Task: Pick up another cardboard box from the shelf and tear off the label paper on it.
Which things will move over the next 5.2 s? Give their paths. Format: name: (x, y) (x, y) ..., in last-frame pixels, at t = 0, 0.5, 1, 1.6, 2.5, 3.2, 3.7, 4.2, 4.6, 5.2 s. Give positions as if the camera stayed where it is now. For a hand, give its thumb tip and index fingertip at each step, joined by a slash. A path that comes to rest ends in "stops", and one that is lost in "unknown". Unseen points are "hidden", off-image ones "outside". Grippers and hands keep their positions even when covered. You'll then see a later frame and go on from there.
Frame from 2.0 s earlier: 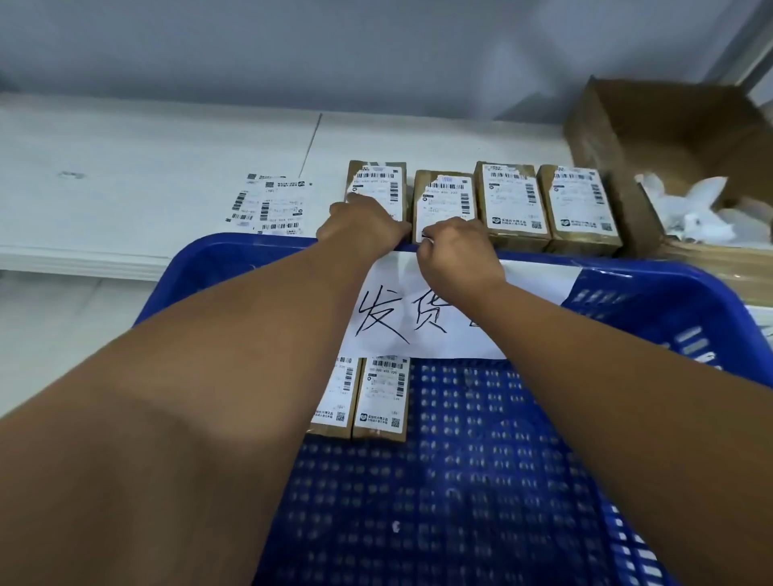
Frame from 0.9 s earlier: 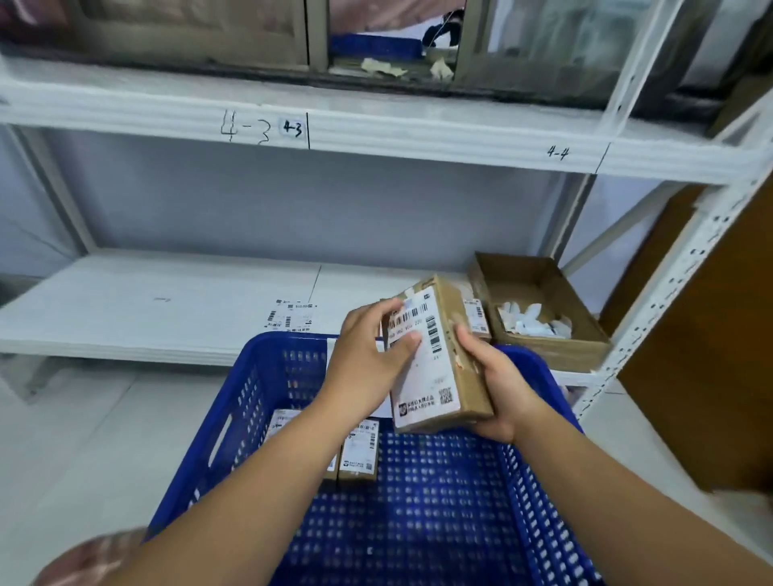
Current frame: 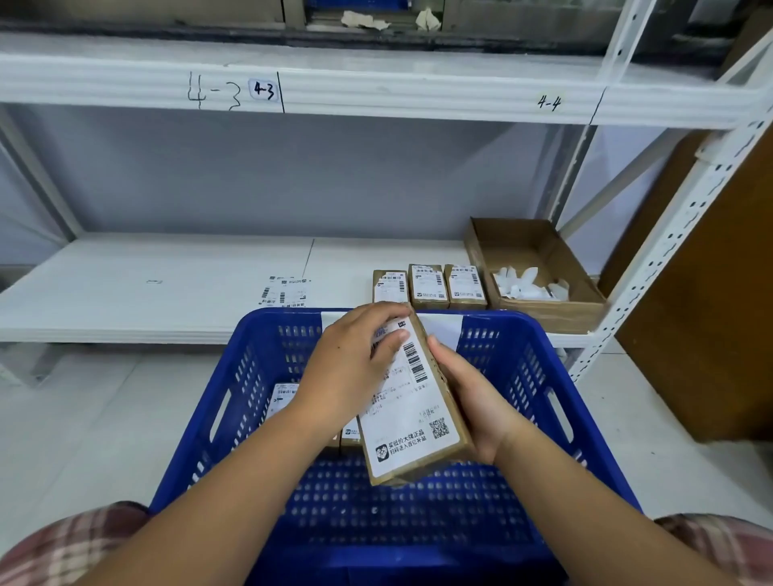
small brown cardboard box: (411, 401) (416, 427) (410, 432) (415, 423) (412, 428) (417, 401) (415, 396) (423, 370) (421, 375) (419, 348)
old white shipping label: (402, 402) (409, 427) (401, 434) (408, 426) (409, 428) (413, 407) (393, 425) (414, 350) (419, 358) (402, 339)
left hand: (406, 326)/(412, 304) (416, 347)/(421, 341) (402, 338)/(402, 345) (412, 341)/(412, 347) (406, 338)/(411, 345) (429, 343)/(413, 341) (429, 357)/(420, 349) (423, 338)/(421, 363) (413, 331)/(411, 351) (391, 310)/(395, 328)
right hand: (421, 337)/(382, 355) (416, 336)/(391, 355) (405, 346)/(383, 360) (421, 337)/(396, 361) (421, 328)/(401, 360) (437, 315)/(424, 326) (421, 334)/(439, 336) (428, 329)/(445, 315) (429, 326)/(446, 325) (446, 311)/(451, 303)

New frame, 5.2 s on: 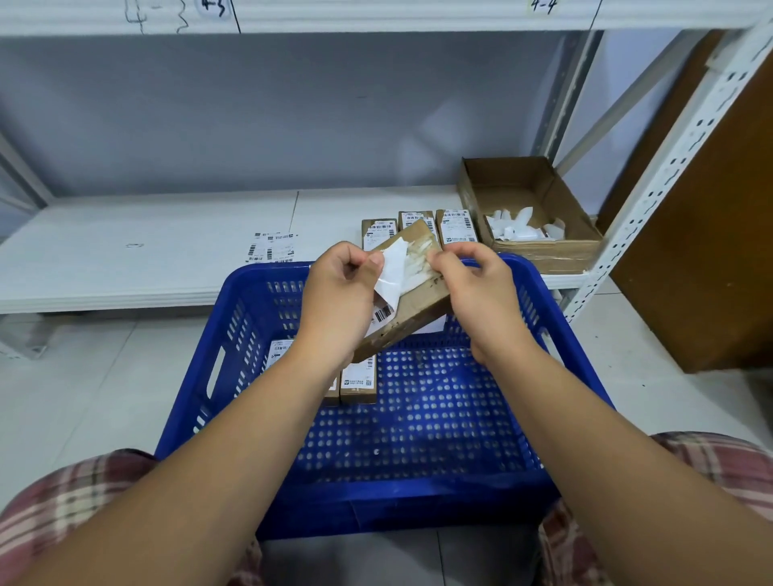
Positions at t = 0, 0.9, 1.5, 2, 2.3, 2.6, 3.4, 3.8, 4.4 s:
small brown cardboard box: (406, 290) (410, 267) (407, 296) (405, 306) (409, 303) (409, 295) (413, 291) (413, 285) (417, 277)
old white shipping label: (386, 280) (366, 257) (372, 293) (367, 284) (369, 279) (363, 270) (362, 283) (355, 277) (340, 268)
left hand: (373, 250)/(378, 269) (337, 246)/(344, 246) (349, 267)/(385, 267) (401, 264)/(384, 272) (382, 278)/(363, 279) (377, 267)/(354, 245) (360, 263)/(338, 226) (347, 253)/(333, 214) (324, 256)/(313, 228)
right hand: (433, 249)/(438, 242) (443, 240)/(460, 237) (440, 269)/(436, 226) (412, 272)/(425, 261) (407, 280)/(430, 261) (418, 268)/(440, 249) (432, 262)/(450, 244) (441, 254)/(455, 241) (456, 247)/(463, 241)

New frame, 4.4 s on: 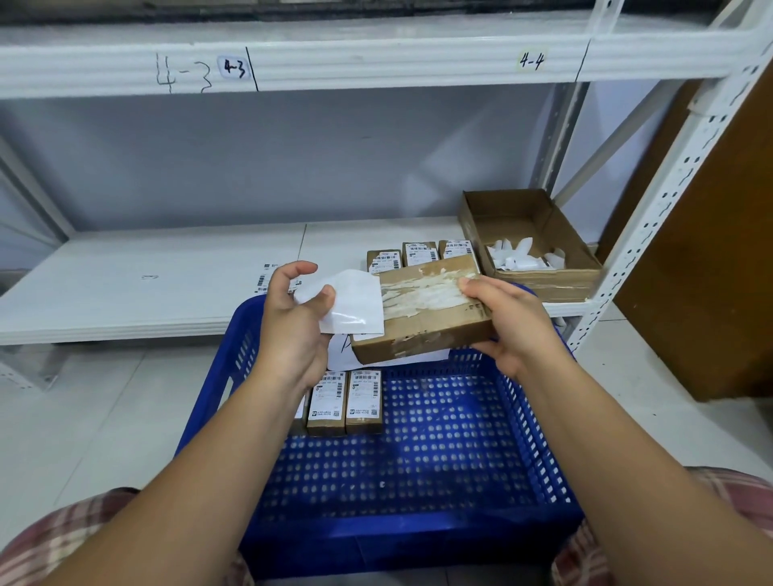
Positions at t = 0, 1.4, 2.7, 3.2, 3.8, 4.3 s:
small brown cardboard box: (420, 309) (404, 338) (401, 335) (406, 331) (413, 323) (417, 318)
old white shipping label: (347, 302) (356, 328) (349, 326) (346, 322) (346, 314) (348, 311)
left hand: (332, 290)/(321, 265) (384, 314)/(351, 301) (349, 298)/(342, 310) (335, 289)/(337, 302) (332, 280)/(338, 293) (345, 265)/(349, 280)
right hand: (456, 281)/(463, 274) (418, 320)/(430, 286) (414, 308)/(439, 291) (422, 296)/(439, 294) (440, 289)/(454, 287) (435, 280)/(461, 275)

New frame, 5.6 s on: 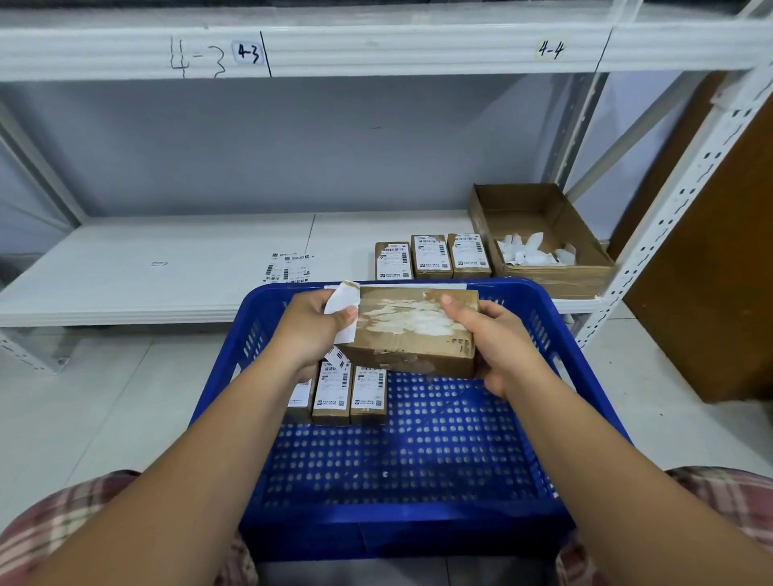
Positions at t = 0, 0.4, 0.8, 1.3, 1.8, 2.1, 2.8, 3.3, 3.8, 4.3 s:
small brown cardboard box: (411, 330) (417, 326) (422, 321) (444, 306) (433, 337) (453, 356) (437, 319) (422, 286) (407, 257) (395, 257)
old white shipping label: (342, 314) (338, 315) (331, 313) (318, 303) (353, 332) (357, 369) (370, 373) (350, 341) (366, 331) (377, 319)
left hand: (354, 307)/(357, 297) (346, 306)/(355, 296) (338, 300)/(354, 286) (319, 297)/(336, 264) (371, 319)/(340, 335) (395, 321)/(354, 352) (414, 314)/(409, 351) (342, 299)/(347, 287) (360, 315)/(346, 313) (371, 304)/(370, 302)
right hand: (439, 299)/(449, 302) (443, 295)/(447, 301) (455, 289)/(451, 297) (466, 279)/(487, 262) (447, 293)/(459, 268) (450, 294)/(455, 278) (473, 262)/(474, 262) (431, 307)/(437, 303) (415, 260)/(427, 269) (406, 252)/(412, 268)

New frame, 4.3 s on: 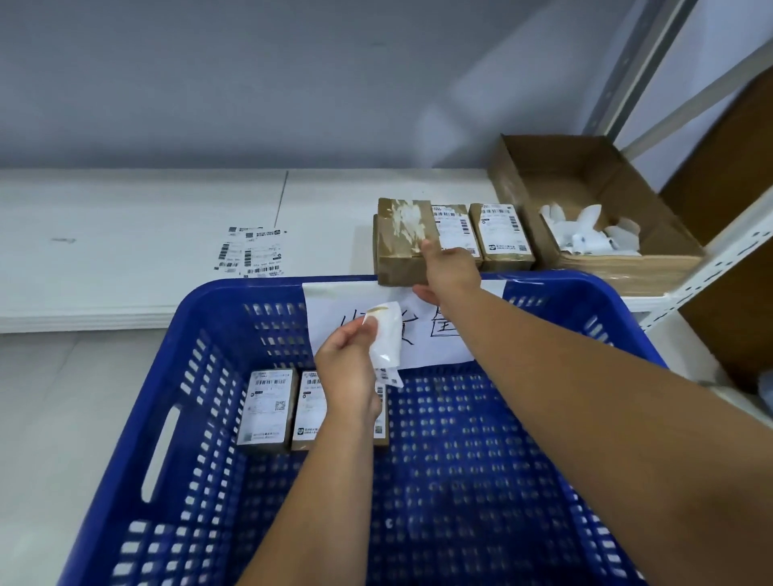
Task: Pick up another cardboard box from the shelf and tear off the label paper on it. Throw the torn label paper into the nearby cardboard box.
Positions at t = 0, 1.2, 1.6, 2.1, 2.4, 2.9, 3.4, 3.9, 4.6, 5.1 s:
small brown cardboard box: (406, 240) (437, 250) stops
old white shipping label: (385, 342) (447, 314) (498, 292) (506, 325) (524, 323) (571, 269) (596, 207) (585, 238) (573, 216) (573, 216)
left hand: (375, 319)/(374, 316) (426, 296)/(438, 287) (528, 293)/(515, 267) (531, 337)/(508, 318) (555, 338)/(537, 295) (495, 261)/(502, 265) (505, 315)/(519, 316) (476, 338)/(491, 337) (375, 264)/(388, 251) (262, 265)/(256, 267)
right hand: (424, 235)/(430, 257) (440, 309)/(431, 315) (492, 306)/(495, 287) (538, 332)/(501, 305) (555, 309)/(548, 305) (610, 266)/(596, 260) (614, 228)/(601, 212) (560, 235)/(573, 255) (468, 211)/(460, 205) (316, 259)/(305, 258)

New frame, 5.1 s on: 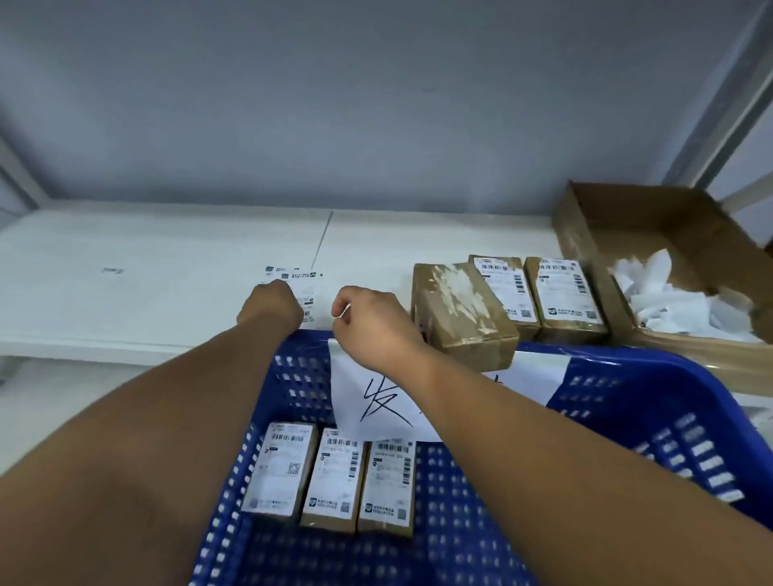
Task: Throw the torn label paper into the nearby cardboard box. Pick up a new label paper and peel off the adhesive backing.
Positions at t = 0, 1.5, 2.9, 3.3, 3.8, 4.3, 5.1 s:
new white shipping label with backing: (302, 297) (442, 280) (482, 427) (480, 430) (504, 585) outside (483, 540)
left hand: (290, 311)/(283, 314) (536, 491)/(514, 418) outside outside outside outside (253, 548)/(281, 563)
right hand: (344, 316)/(333, 312) (524, 415)/(481, 412) outside outside outside outside outside

